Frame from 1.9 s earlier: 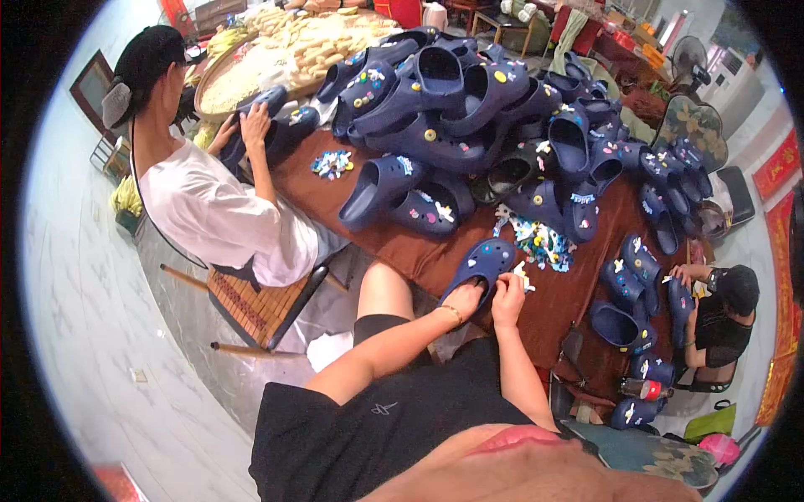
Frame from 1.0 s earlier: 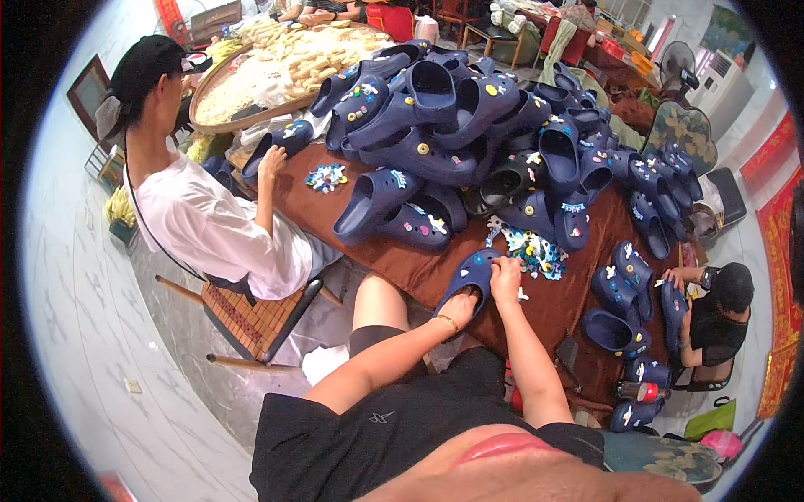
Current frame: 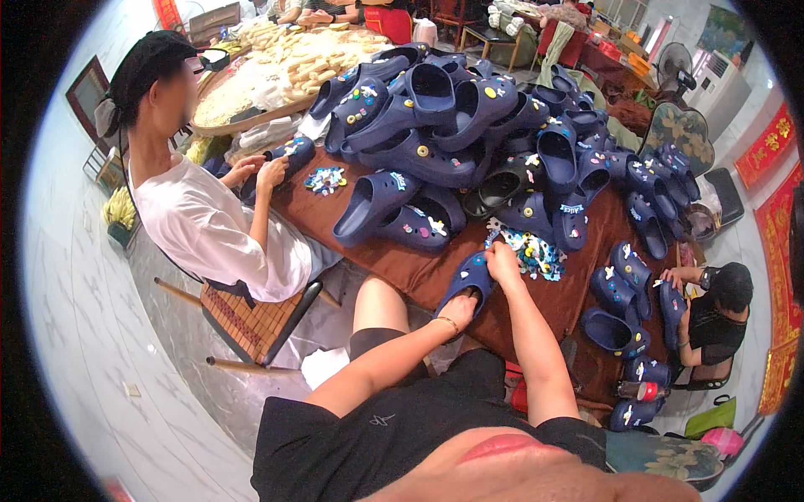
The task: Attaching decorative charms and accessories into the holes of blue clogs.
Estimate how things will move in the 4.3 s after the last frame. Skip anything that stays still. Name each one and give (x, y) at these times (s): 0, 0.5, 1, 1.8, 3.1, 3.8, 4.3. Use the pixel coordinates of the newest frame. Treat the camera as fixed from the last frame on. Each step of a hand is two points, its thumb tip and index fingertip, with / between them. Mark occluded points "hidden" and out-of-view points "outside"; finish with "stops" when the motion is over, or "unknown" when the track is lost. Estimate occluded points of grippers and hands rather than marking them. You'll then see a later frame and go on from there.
navy blue clog: (466, 284) (464, 286) (465, 287) (475, 275) (475, 268) (470, 276) (469, 273)
left hand: (472, 306)/(473, 304) (474, 307)/(476, 303) (474, 309)/(475, 309) (464, 304)/(464, 300) (463, 303)/(464, 295) (466, 304)/(467, 300) (467, 296)/(466, 282)
right hand: (491, 254)/(494, 255) (479, 261)/(478, 257) (481, 264)/(482, 259) (458, 273)/(461, 272) (454, 277)/(457, 272) (536, 245)/(540, 243) (470, 314)/(487, 297)

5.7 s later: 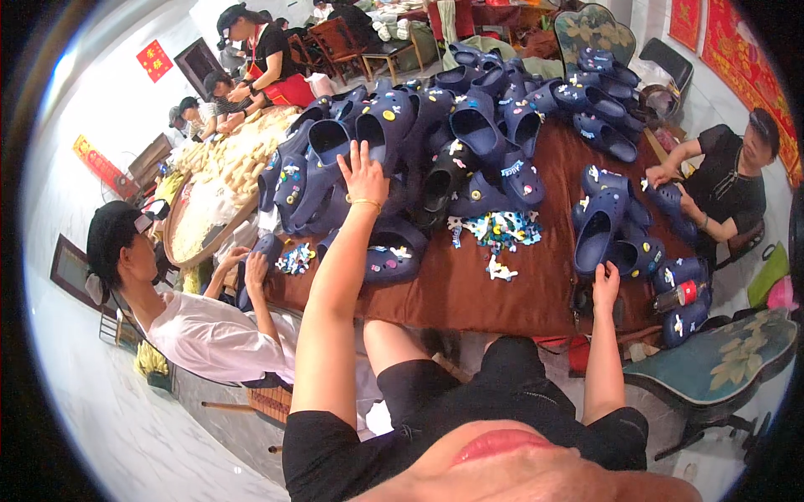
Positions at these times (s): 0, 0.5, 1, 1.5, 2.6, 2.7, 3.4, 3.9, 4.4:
navy blue clog: (383, 129) (413, 162) (470, 303) (463, 305) (469, 307) (467, 307) (459, 304) (465, 305) (467, 304)
small yellow charm: (388, 115) (436, 138) (481, 281) (477, 279) (476, 283) (477, 283) (474, 280) (514, 266) hidden
left hand: (387, 179)/(374, 164) (416, 221)/(406, 212) (423, 346)/(425, 337) (465, 307)/(469, 296) (470, 298)/(470, 296) (470, 299)/(470, 297) (465, 293)/(464, 292) stops
right hand: (601, 266)/(608, 263) (599, 261)/(604, 250) (509, 281)/(513, 282) (488, 285)/(485, 267) (479, 293)/(468, 275) (480, 295)/(470, 279) (475, 291)/(474, 277) (502, 272)/(501, 265) (505, 279)/(510, 277)

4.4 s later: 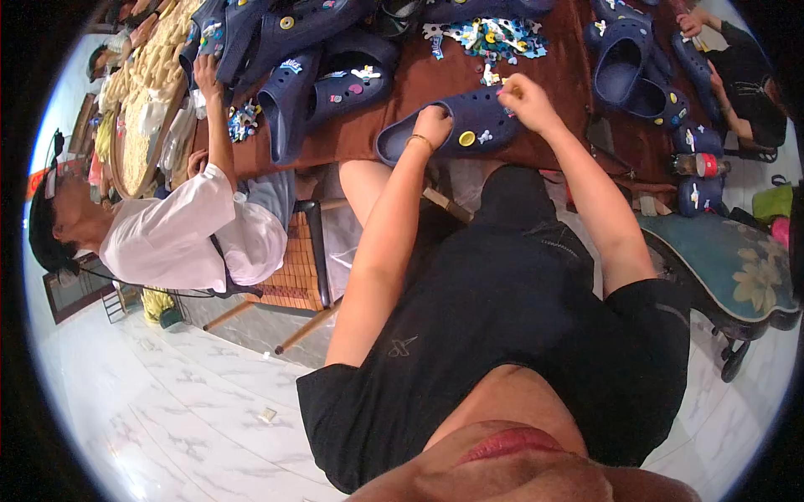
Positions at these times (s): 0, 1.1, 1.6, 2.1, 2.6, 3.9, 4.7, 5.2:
navy blue clog: (455, 127) (447, 102) (440, 105) (443, 102) (442, 100) (438, 102) (449, 112) (449, 114)
left hand: (451, 118)/(448, 117) (446, 106)/(441, 111) (437, 111)/(434, 113) (440, 110)/(437, 114) (437, 111)/(434, 113) (438, 107)/(433, 113) (451, 113)/(444, 116) (452, 117)/(443, 120)
right hand: (504, 97)/(509, 94) (494, 112)/(491, 95) (473, 112)/(475, 101) (494, 55)/(501, 42) (463, 123)/(463, 113) (504, 82)/(508, 72) (482, 77)/(493, 80) (502, 65)/(507, 65)

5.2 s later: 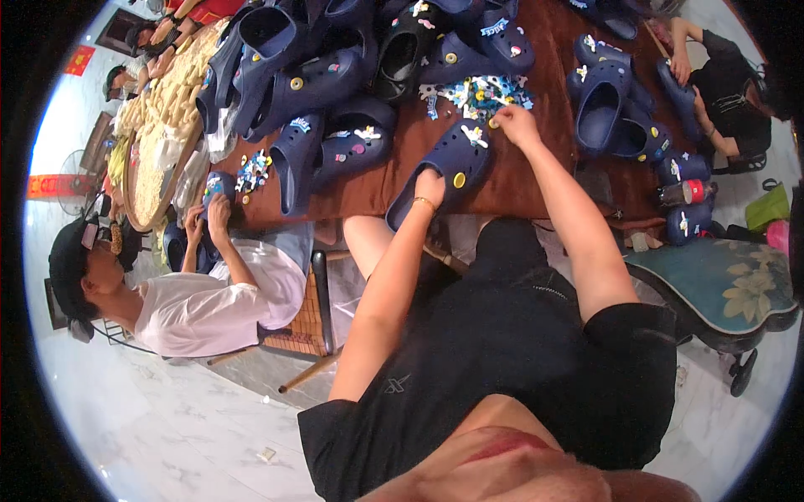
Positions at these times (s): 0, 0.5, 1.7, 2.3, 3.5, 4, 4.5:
navy blue clog: (446, 169) (445, 171) (448, 166) (549, 53) hidden hidden hidden
navy blue clog: (269, 38) (269, 38) (269, 38) (269, 38) (417, 129) (445, 179) (445, 174)
left hand: (448, 172)/(441, 175) (449, 169)/(441, 171) (448, 171)/(443, 174) (472, 150)/(468, 123) (422, 225)/(426, 215) (465, 217)/(464, 197) (463, 200)/(458, 202)
right hand: (493, 120)/(498, 119) (477, 109)/(482, 106) (472, 179)/(477, 166) (555, 75)/(556, 80) (499, 129)/(487, 125) (467, 150)/(469, 134) (445, 155)/(452, 145)

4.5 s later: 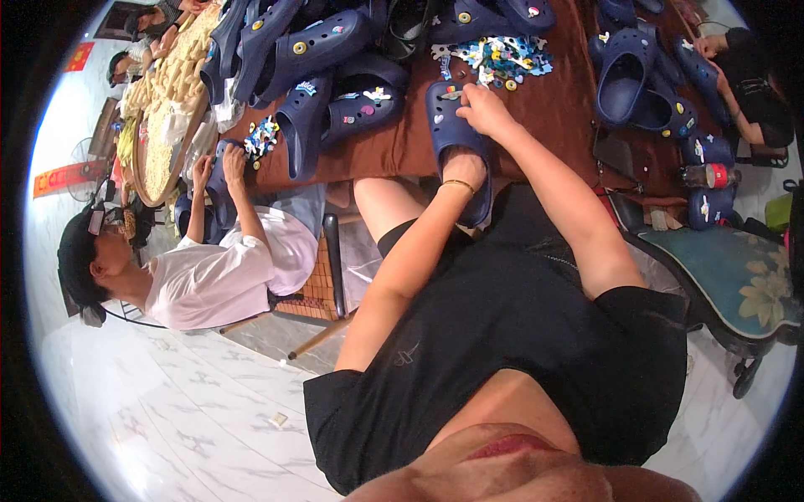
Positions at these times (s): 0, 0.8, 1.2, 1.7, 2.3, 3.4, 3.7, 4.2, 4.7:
navy blue clog: (457, 136) (452, 138) (450, 139) (455, 140) (453, 136) (664, 54) (660, 72) (662, 65) (662, 65)
navy blue clog: (260, 45) (260, 45) (260, 45) (260, 45) (260, 45) (260, 45) (260, 45) (260, 45) (255, 29)
left hand: (477, 164)/(473, 165) (460, 171)/(455, 174) (460, 169)/(456, 172) (467, 170)/(462, 160) (462, 169)/(459, 170) (409, 201)/(412, 182) (419, 210)/(420, 189) (307, 86)/(291, 74) (266, 47)/(255, 51)
right hand: (459, 116)/(466, 106) (499, 89)/(503, 80) (462, 102)/(456, 89) (471, 109)/(472, 106) (482, 154)/(479, 136) (680, 74)/(691, 67) (666, 67)/(678, 71) (344, 424)/(296, 417) (302, 452)/(288, 436)

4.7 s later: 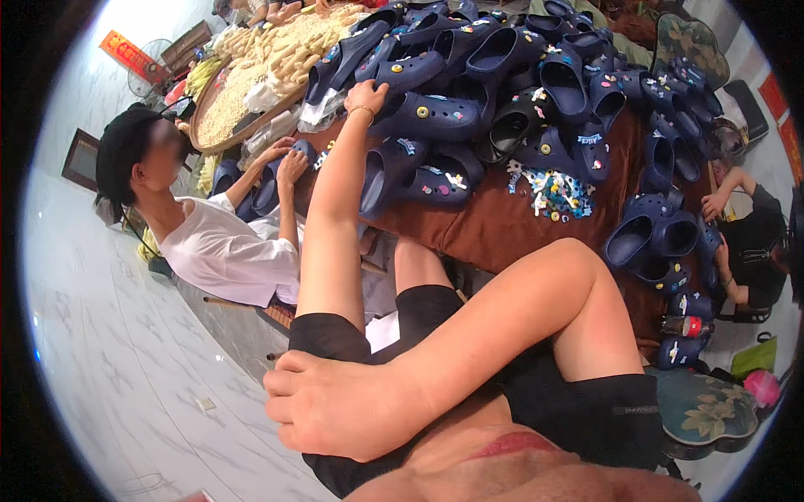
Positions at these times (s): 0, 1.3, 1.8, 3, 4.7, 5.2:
navy blue clog: (402, 75) (481, 251) (485, 251) (485, 231) (660, 172) (660, 172)
left hand: (384, 86)/(370, 83) (476, 269)/(477, 261) (485, 277)/(481, 261) (504, 263)/(484, 260) (490, 201)/(490, 171) (426, 122)/(406, 107)
right hand: (316, 446)/(306, 428) (402, 426)/(363, 409) (633, 241)/(618, 215) (528, 215)/(524, 214) (639, 193)/(635, 192) (576, 253)/(574, 249)

